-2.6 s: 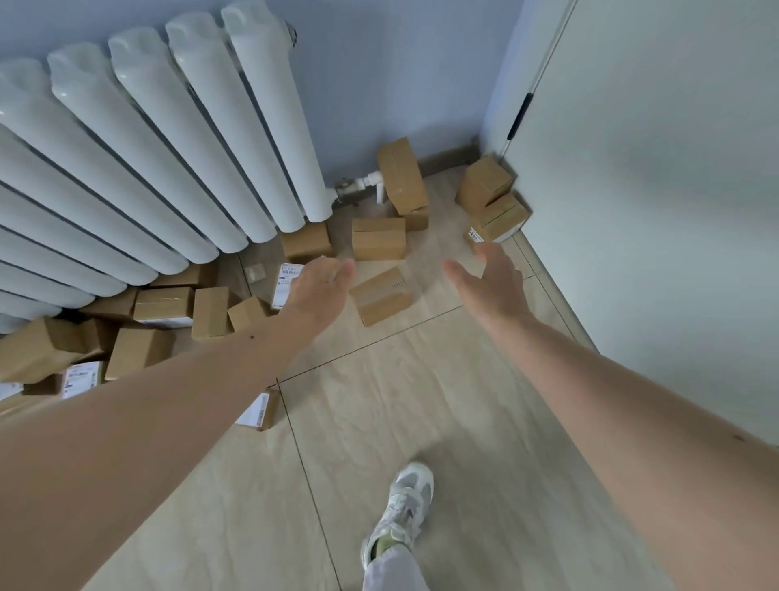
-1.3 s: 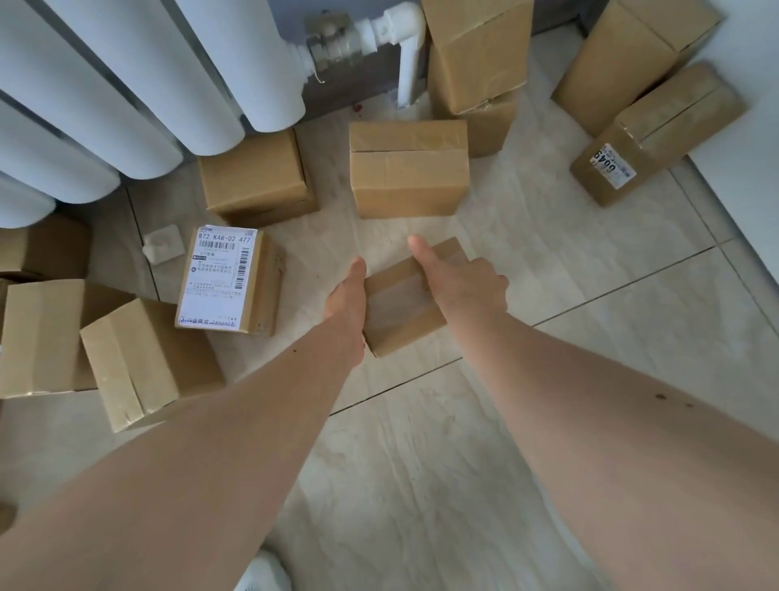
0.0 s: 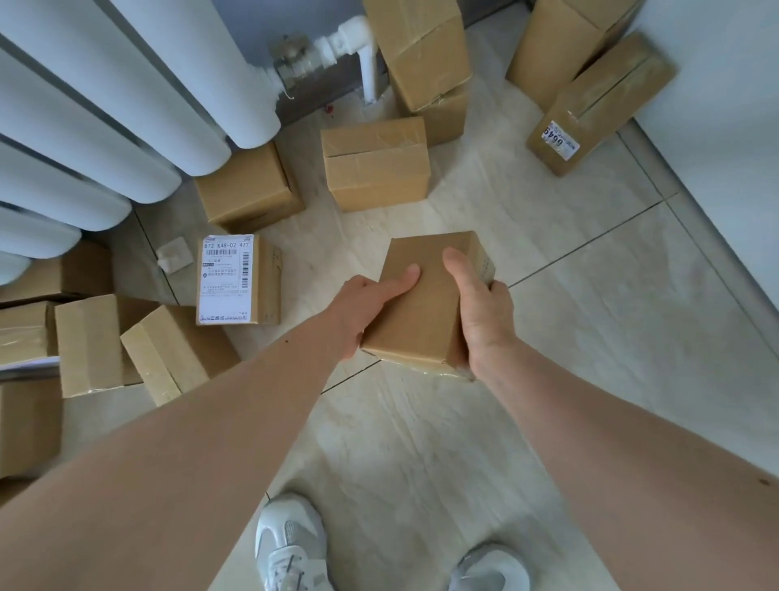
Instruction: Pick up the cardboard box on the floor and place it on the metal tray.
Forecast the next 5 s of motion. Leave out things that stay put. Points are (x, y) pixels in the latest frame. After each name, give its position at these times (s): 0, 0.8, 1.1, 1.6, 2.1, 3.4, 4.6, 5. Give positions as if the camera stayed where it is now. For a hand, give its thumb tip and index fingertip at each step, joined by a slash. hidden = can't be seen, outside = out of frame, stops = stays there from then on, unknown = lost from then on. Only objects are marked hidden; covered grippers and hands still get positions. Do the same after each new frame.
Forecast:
small brown taped cardboard box: (422, 302) hidden hidden hidden hidden hidden outside outside

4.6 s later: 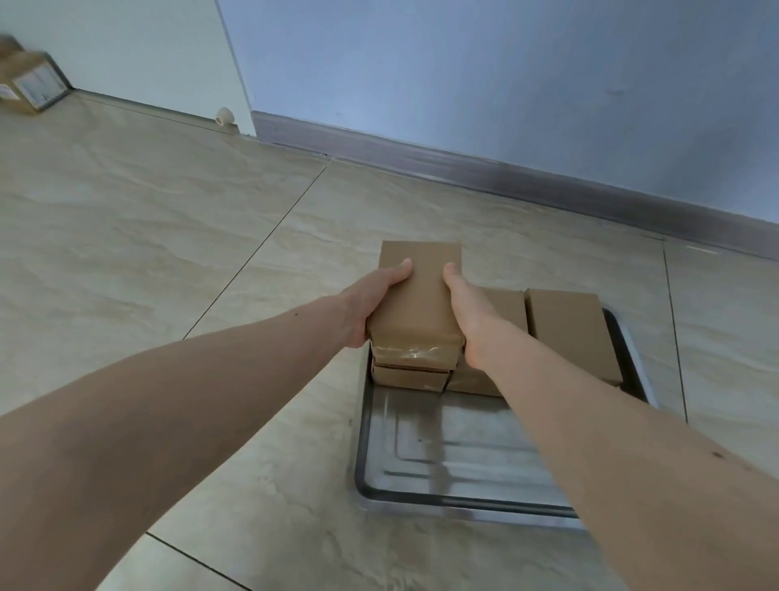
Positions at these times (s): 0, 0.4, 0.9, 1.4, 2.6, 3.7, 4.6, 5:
left hand: (419, 265)/(421, 293) (419, 269)/(420, 299) (423, 270)/(423, 303) (424, 261)/(422, 291) outside outside outside outside
right hand: (444, 264)/(434, 291) (439, 267)/(437, 292) (441, 274)/(437, 295) (449, 270)/(453, 291) unknown

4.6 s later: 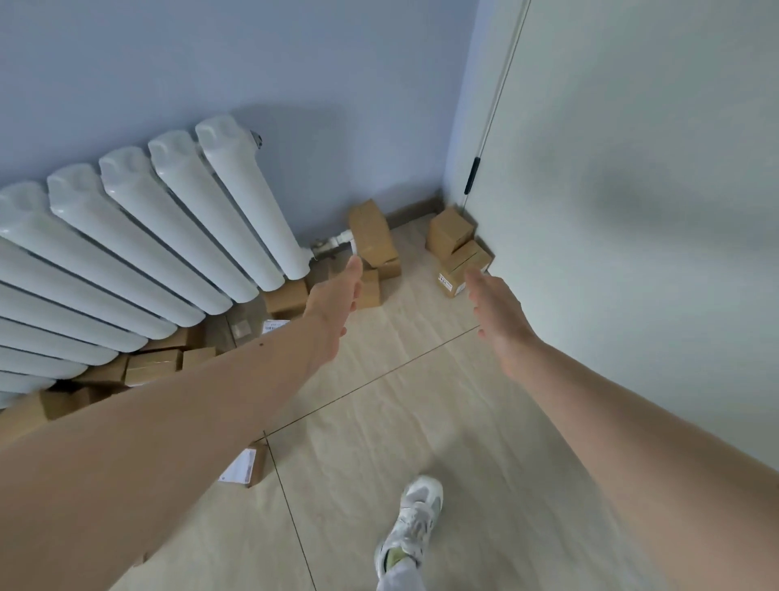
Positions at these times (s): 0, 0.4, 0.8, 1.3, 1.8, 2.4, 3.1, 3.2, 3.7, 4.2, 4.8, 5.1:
small brown taped cardboard box: (371, 234) (371, 234) (371, 234) (371, 234) (371, 234) (392, 198) (410, 160) (412, 156) (471, 177) (606, 309) outside outside
left hand: (359, 259)/(370, 288) (361, 177)/(361, 205) (358, 165)/(353, 185) (378, 196)/(350, 200) (382, 210)/(347, 209) (389, 167)/(372, 178) (398, 108)/(398, 143) (400, 107)/(403, 136) (466, 125)/(468, 151) (632, 256)/(614, 283) outside outside
right hand: (469, 268)/(464, 284) (440, 166)/(438, 184) (414, 162)/(418, 187) (403, 202)/(405, 219) (398, 211)/(392, 229) (411, 168)/(400, 195) (427, 122)/(414, 145) (431, 114)/(418, 140) (509, 136)/(480, 158) (698, 288)/(634, 299) outside outside

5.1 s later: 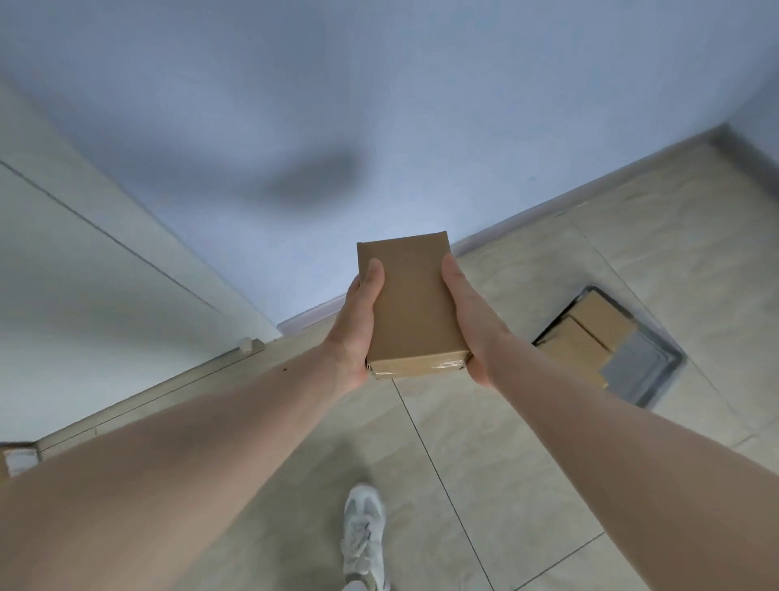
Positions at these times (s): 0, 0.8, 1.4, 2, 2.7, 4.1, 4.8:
small brown taped cardboard box: (411, 305) (654, 233) (745, 212) (695, 245) (616, 308) (592, 345) (584, 345)
left hand: (379, 258)/(398, 279) (639, 187)/(623, 219) (727, 175)/(698, 203) (677, 225)/(662, 239) (618, 285)/(574, 280) (589, 324)/(555, 320) (592, 324)/(555, 321)
right hand: (445, 256)/(415, 284) (697, 187)/(639, 224) outside/(717, 204) (708, 214)/(673, 236) (622, 282)/(605, 295) (604, 324)/(578, 328) (591, 320)/(573, 324)

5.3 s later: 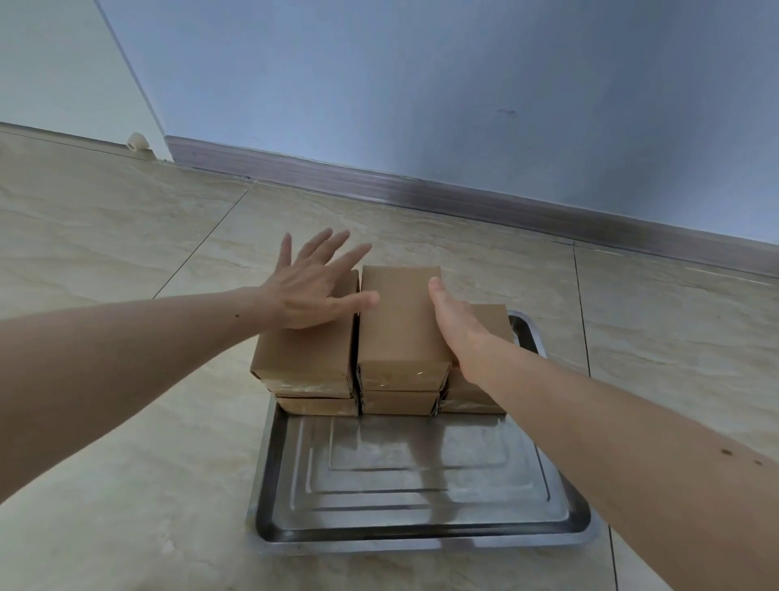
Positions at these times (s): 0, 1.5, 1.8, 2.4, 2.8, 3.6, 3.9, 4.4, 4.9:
left hand: (377, 296)/(368, 241) (358, 372)/(357, 256) (326, 404)/(358, 327) (325, 418)/(276, 332) (315, 417)/(274, 326) (321, 409)/(280, 322) (331, 407)/(272, 313) (291, 276)/(199, 202) outside
right hand: (429, 271)/(443, 303) (419, 280)/(457, 291) (426, 276)/(475, 287) (442, 260)/(495, 276) (423, 267)/(467, 282) (413, 274)/(465, 285) (424, 267)/(474, 282) (386, 190)/(448, 227) outside

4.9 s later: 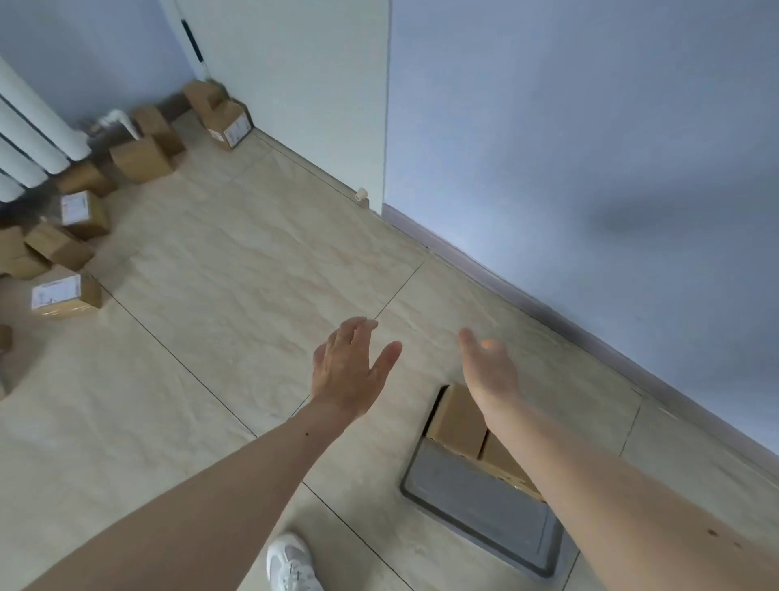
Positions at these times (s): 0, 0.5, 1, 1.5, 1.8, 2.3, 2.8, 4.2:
small brown taped cardboard box: (141, 160) (141, 160) (141, 160) (141, 160) (141, 160) (141, 160) (133, 164) (126, 76)
left hand: (395, 340)/(376, 323) (154, 179)/(166, 231) (98, 75)/(106, 106) (23, 36)/(53, 80) (24, 34)/(37, 53) (50, 68)/(68, 102) (90, 123)/(95, 141) (79, 30)/(94, 58)
right hand: (467, 324)/(475, 342) (273, 179)/(295, 208) (191, 75)/(220, 104) (91, 16)/(130, 45) (81, 8)/(119, 37) (93, 69)/(125, 89) (123, 124)/(149, 137) (106, 20)/(109, 22)

